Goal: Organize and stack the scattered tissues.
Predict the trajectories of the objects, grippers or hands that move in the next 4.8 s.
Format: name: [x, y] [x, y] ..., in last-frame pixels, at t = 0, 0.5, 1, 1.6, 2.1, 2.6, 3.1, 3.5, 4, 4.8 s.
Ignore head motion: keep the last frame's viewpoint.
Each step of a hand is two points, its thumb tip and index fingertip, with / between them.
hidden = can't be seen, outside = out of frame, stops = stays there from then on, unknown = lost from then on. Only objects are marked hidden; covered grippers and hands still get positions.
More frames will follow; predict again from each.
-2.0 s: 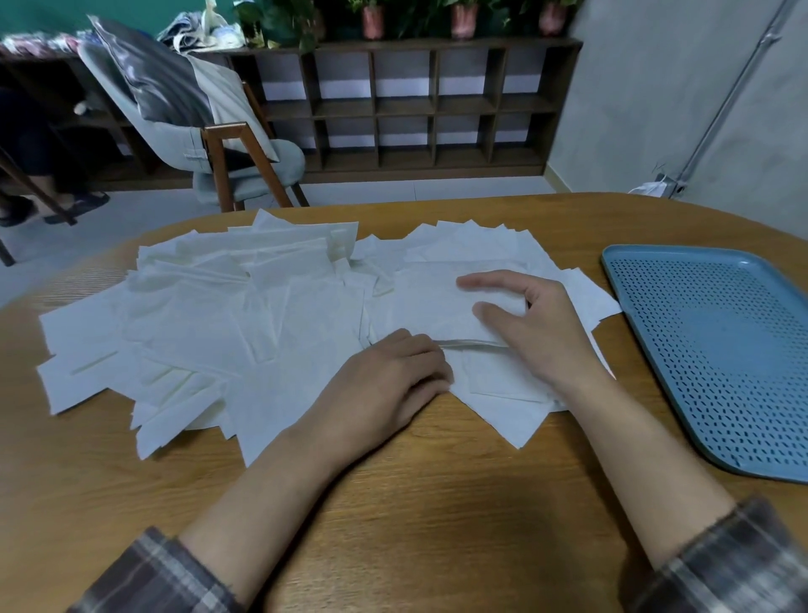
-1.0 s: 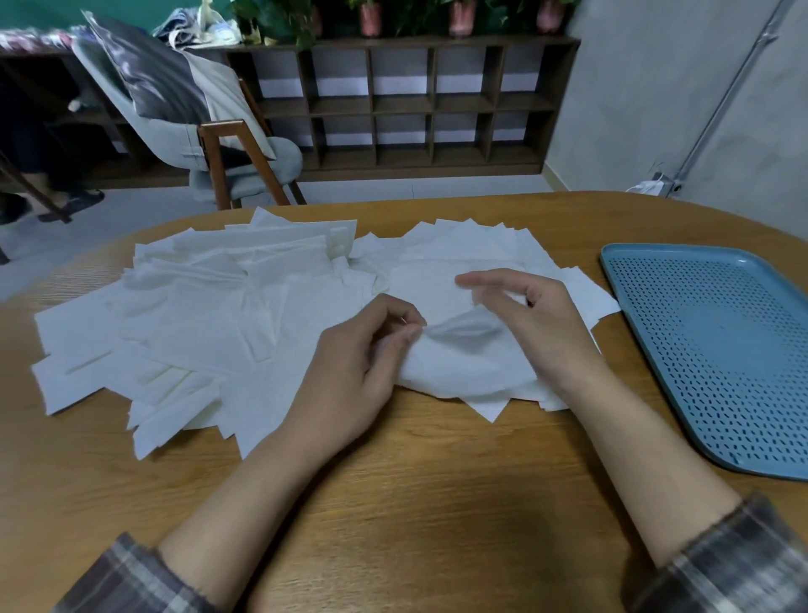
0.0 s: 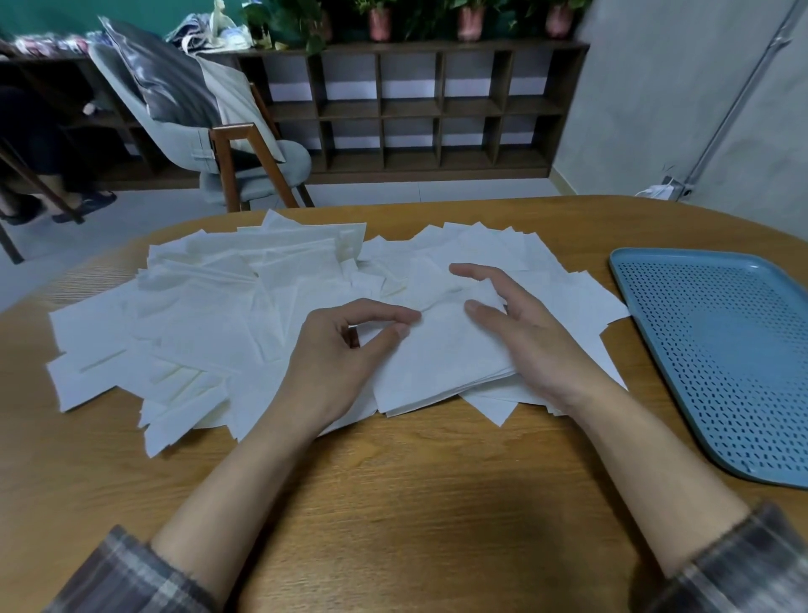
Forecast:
stack of white tissues: [439, 351] [439, 332] [442, 333] [469, 302] [462, 306] [464, 307] [460, 296] [453, 323] [440, 325] [437, 331]
white tissue: [495, 403] [495, 403] [495, 403] [485, 386] [485, 388] [487, 378] [430, 319] [433, 327] [425, 321] [438, 330]
left hand: [399, 322]/[414, 317] [389, 291]/[399, 268] [398, 308]/[403, 281] [446, 387]/[455, 370] [461, 391]/[466, 376] [445, 357]/[445, 360] [357, 295]/[371, 305] [367, 305]/[375, 336] [369, 307]/[388, 300] [406, 327]/[408, 310]
right hand: [466, 297]/[447, 268] [473, 292]/[469, 234] [475, 280]/[475, 236] [492, 302]/[475, 278] [485, 304]/[468, 280] [484, 305]/[465, 282] [480, 286]/[461, 284] [466, 307]/[456, 297] [462, 314]/[454, 278] [465, 299]/[455, 252]

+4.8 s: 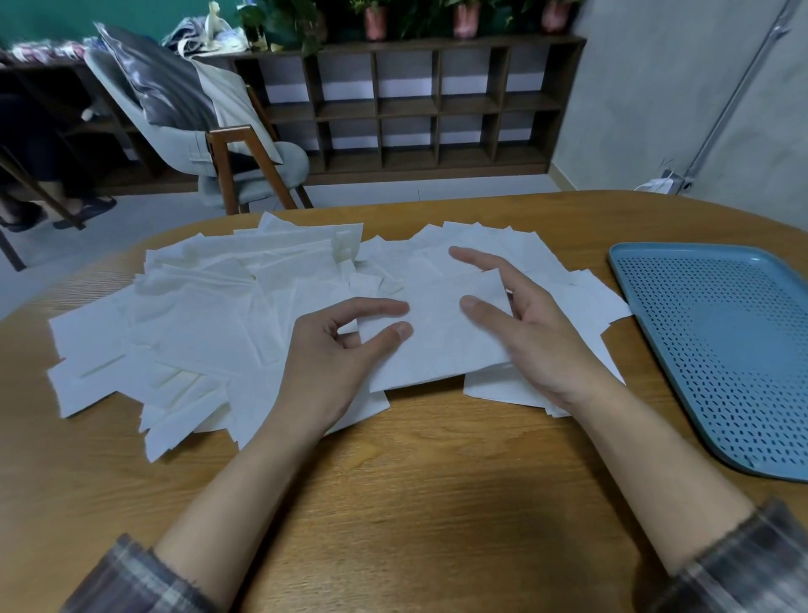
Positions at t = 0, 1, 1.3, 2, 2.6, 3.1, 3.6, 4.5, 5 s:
stack of white tissues: [436, 331] [446, 310] [466, 293] [464, 296] [457, 304] [456, 308] [456, 310] [432, 338] [427, 339]
white tissue: [508, 386] [508, 386] [514, 376] [467, 390] [474, 392] [475, 399] [475, 399] [420, 333] [424, 336]
left hand: [404, 327]/[406, 310] [410, 326]/[379, 270] [474, 416]/[491, 382] [483, 442]/[430, 404] [436, 411]/[446, 414] [437, 417]/[451, 420] [450, 422]/[452, 424] [393, 316]/[396, 299] [398, 321]/[396, 300]
right hand: [462, 298]/[452, 251] [469, 317]/[449, 286] [487, 297]/[471, 264] [485, 298]/[466, 267] [488, 303]/[464, 275] [487, 307]/[460, 280] [485, 307]/[459, 280] [449, 325]/[440, 303] [447, 323]/[445, 256]

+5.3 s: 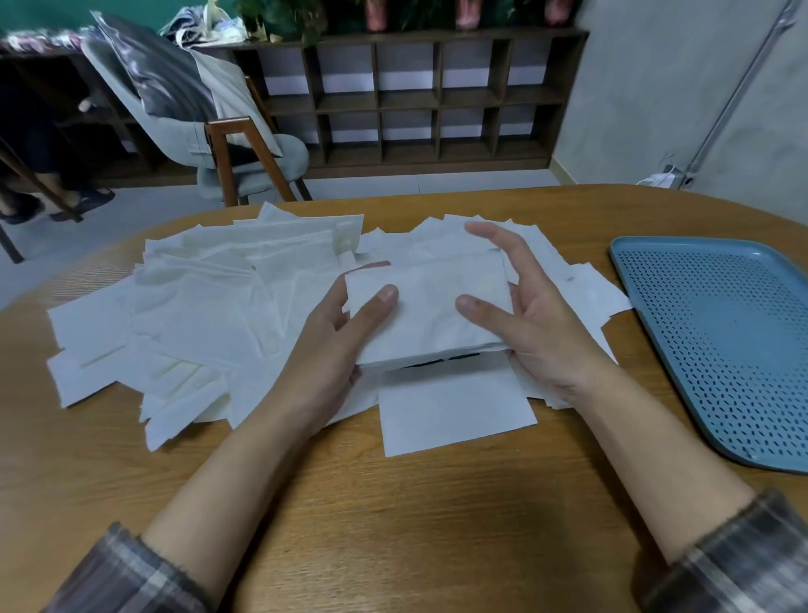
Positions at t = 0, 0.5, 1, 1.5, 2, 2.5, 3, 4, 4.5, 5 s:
stack of white tissues: [429, 311] [443, 305] [441, 307] [435, 324] [425, 329] [428, 319] [424, 314] [460, 296] [443, 337] [436, 319]
white tissue: [454, 404] [454, 404] [457, 382] [426, 348] [416, 334] hidden hidden hidden hidden hidden
white tissue: [289, 390] [289, 390] [289, 390] [289, 390] [289, 390] [289, 390] [289, 390] [349, 404] [387, 396] [415, 349]
left hand: [400, 291]/[396, 269] [443, 361]/[430, 320] [435, 398]/[440, 399] [405, 317]/[398, 298] [395, 306]/[386, 287] [359, 262]/[384, 271] [395, 305]/[381, 252] [391, 347]/[400, 336] [434, 362]/[400, 319] [385, 312]/[371, 305]
right hand: [458, 300]/[464, 231] [473, 306]/[456, 275] [465, 308]/[450, 273] [456, 313]/[438, 293] [447, 324]/[437, 259] [463, 311]/[471, 219] [457, 320]/[437, 282] [484, 300]/[468, 271] [436, 328]/[424, 326] [466, 291]/[464, 297]

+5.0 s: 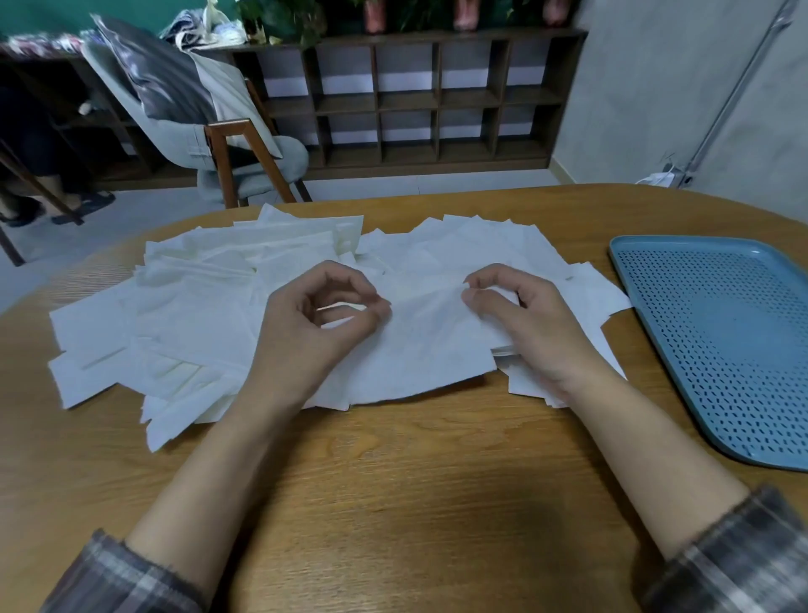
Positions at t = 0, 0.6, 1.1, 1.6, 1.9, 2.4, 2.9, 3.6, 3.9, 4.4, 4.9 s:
stack of white tissues: [436, 319] [425, 324] [427, 324] [422, 315] [418, 306] [439, 297] [469, 276] [467, 279] [454, 291] [432, 313] [424, 325]
white tissue: [414, 348] [420, 316] hidden hidden hidden hidden hidden hidden hidden hidden hidden
white tissue: hidden hidden hidden hidden hidden hidden [427, 332] [453, 356] [427, 371] [427, 342] [420, 334]
left hand: [385, 312]/[371, 304] [381, 309]/[389, 299] [397, 319]/[401, 307] [398, 295]/[384, 262] [390, 303]/[363, 241] [404, 313]/[367, 245] [417, 352]/[414, 346] [413, 376]/[409, 385] [368, 326]/[369, 342] [394, 304]/[394, 288] [386, 297]/[387, 292]
right hand: [465, 291]/[463, 296] [450, 312]/[444, 258] [452, 308]/[454, 240] [457, 305]/[456, 244] [455, 319]/[439, 280] [468, 302]/[454, 268] [497, 285]/[484, 255] [490, 287]/[477, 255] [477, 286]/[459, 279] [454, 302]/[441, 300] [438, 319]/[444, 242]

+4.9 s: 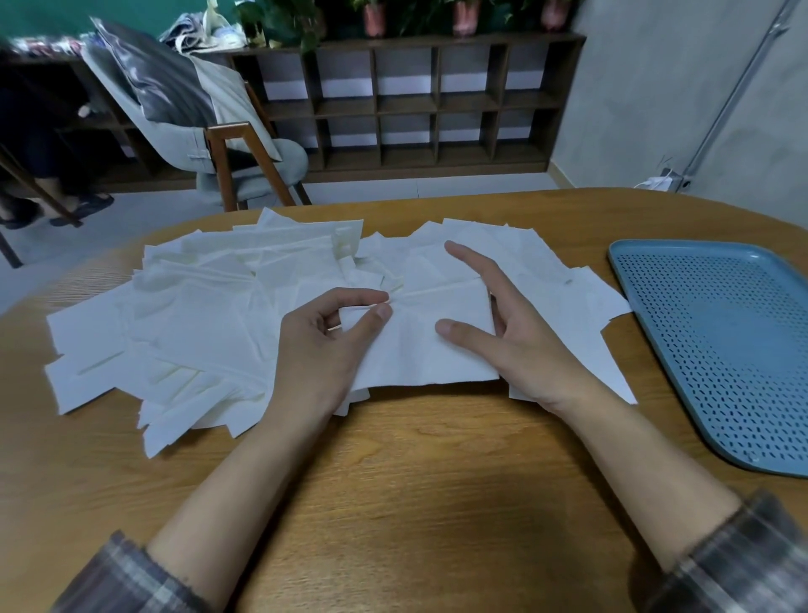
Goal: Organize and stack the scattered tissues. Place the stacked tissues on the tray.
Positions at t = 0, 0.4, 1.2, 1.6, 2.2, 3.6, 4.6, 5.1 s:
stack of white tissues: [423, 331] [423, 332] [422, 343] [433, 341] [631, 300] [671, 259] [668, 261] [675, 259]
left hand: [385, 302]/[385, 298] [380, 301]/[383, 300] [383, 299]/[377, 275] [398, 309]/[380, 266] [613, 309]/[598, 261] [656, 263]/[630, 239] [662, 273]/[637, 234] [588, 273]/[590, 236]
right hand: [437, 326]/[444, 248] [443, 317]/[447, 245] [467, 294]/[460, 254] [465, 319]/[457, 286] [661, 309]/[659, 257] [709, 265]/[702, 234] [699, 260]/[691, 229] [642, 276]/[624, 243]

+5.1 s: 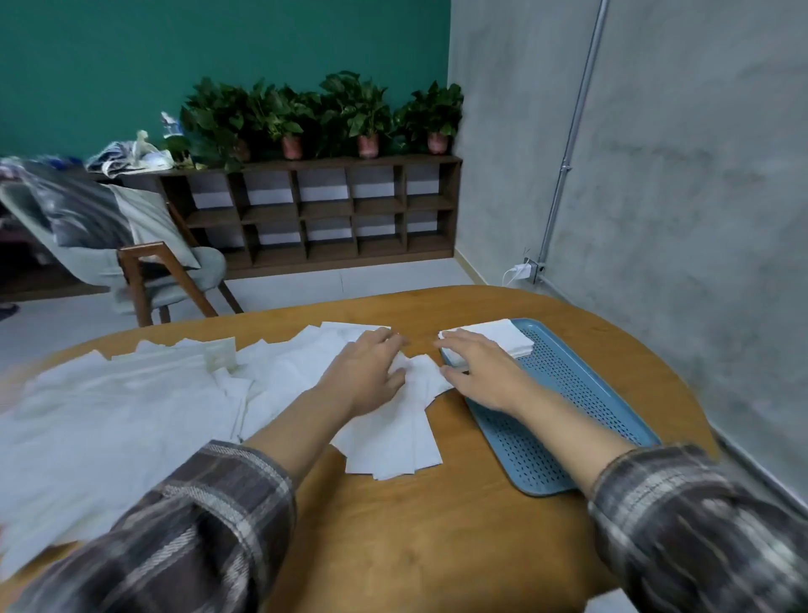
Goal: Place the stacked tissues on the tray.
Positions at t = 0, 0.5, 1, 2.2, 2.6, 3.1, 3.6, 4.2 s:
white tissue: hidden [385, 413] [356, 397] [381, 355] [373, 379] [356, 406] [351, 411] [345, 407]
white tissue: hidden hidden hidden [348, 400] [338, 394] [337, 417] [342, 420] [343, 410]
left hand: [404, 365]/[408, 336] [333, 436]/[335, 411] [332, 404]/[332, 408] [330, 395]/[332, 396] [342, 390]/[332, 366] [331, 399]/[321, 365] [333, 394]/[327, 371] [327, 388]/[318, 368]
right hand: [442, 364]/[434, 338] [370, 420]/[391, 375] [359, 380]/[373, 366] [400, 366]/[385, 349] [359, 385]/[360, 381] [360, 398]/[353, 389] [357, 394]/[351, 391] [364, 401]/[352, 387]

